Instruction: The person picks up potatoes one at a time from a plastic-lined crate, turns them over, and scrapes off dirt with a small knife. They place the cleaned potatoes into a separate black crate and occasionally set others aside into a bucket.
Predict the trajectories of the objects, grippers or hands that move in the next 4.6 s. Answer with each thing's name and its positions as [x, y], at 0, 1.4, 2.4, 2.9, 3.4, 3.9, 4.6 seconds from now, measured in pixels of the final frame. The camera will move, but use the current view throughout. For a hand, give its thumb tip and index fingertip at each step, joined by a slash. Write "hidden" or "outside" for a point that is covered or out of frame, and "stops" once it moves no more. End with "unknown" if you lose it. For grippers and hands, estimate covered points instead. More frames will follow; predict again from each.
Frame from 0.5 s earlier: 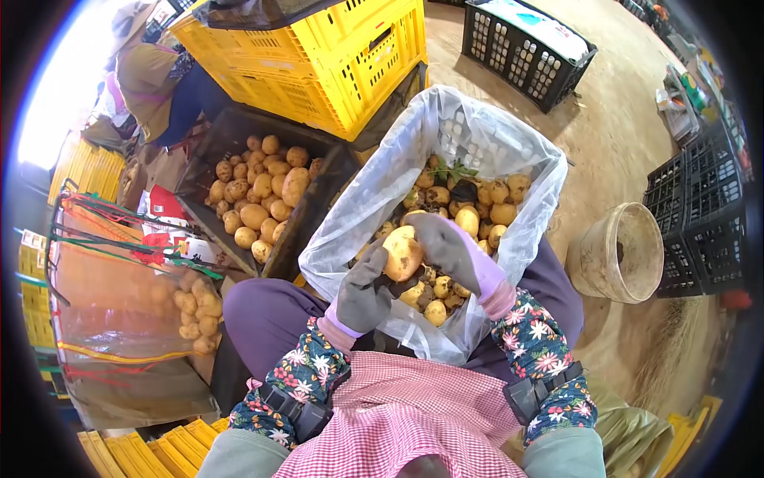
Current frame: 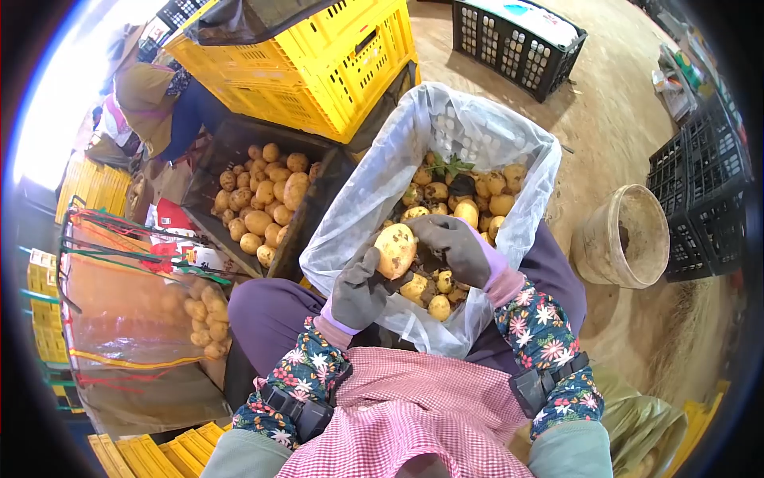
large oval yellow potato with mud patches: hidden hidden hidden [375, 224] [395, 249] [394, 232] [389, 231]
left hand: [373, 251]/[392, 230] [298, 190]/[320, 190] [343, 195]/[362, 197] [354, 218]/[383, 202] [376, 241]/[387, 224] [366, 214]/[376, 207] [357, 212]/[395, 213]
right hand: [417, 229]/[402, 232] [407, 215]/[406, 208] [437, 232]/[428, 215] [375, 242]/[384, 191] [405, 211]/[404, 210] [383, 248]/[391, 202] [385, 254]/[390, 201]

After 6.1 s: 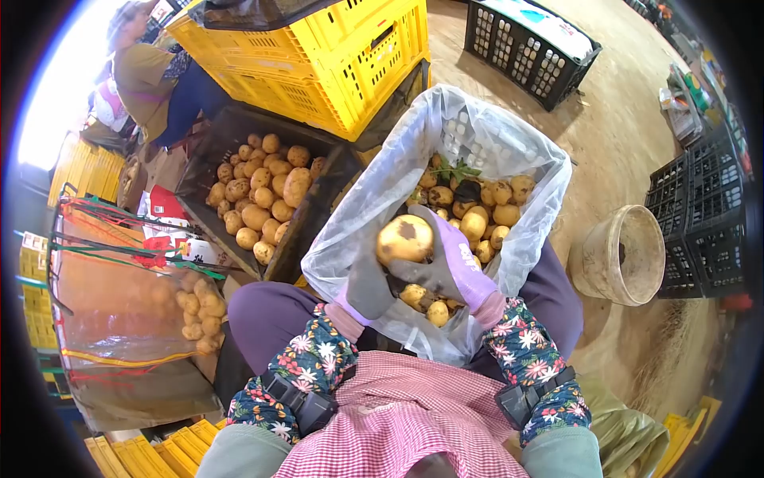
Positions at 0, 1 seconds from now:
left hand: [385, 236]/[399, 226] [400, 247]/[402, 237]
right hand: [399, 264]/[403, 224] [405, 278]/[415, 225]

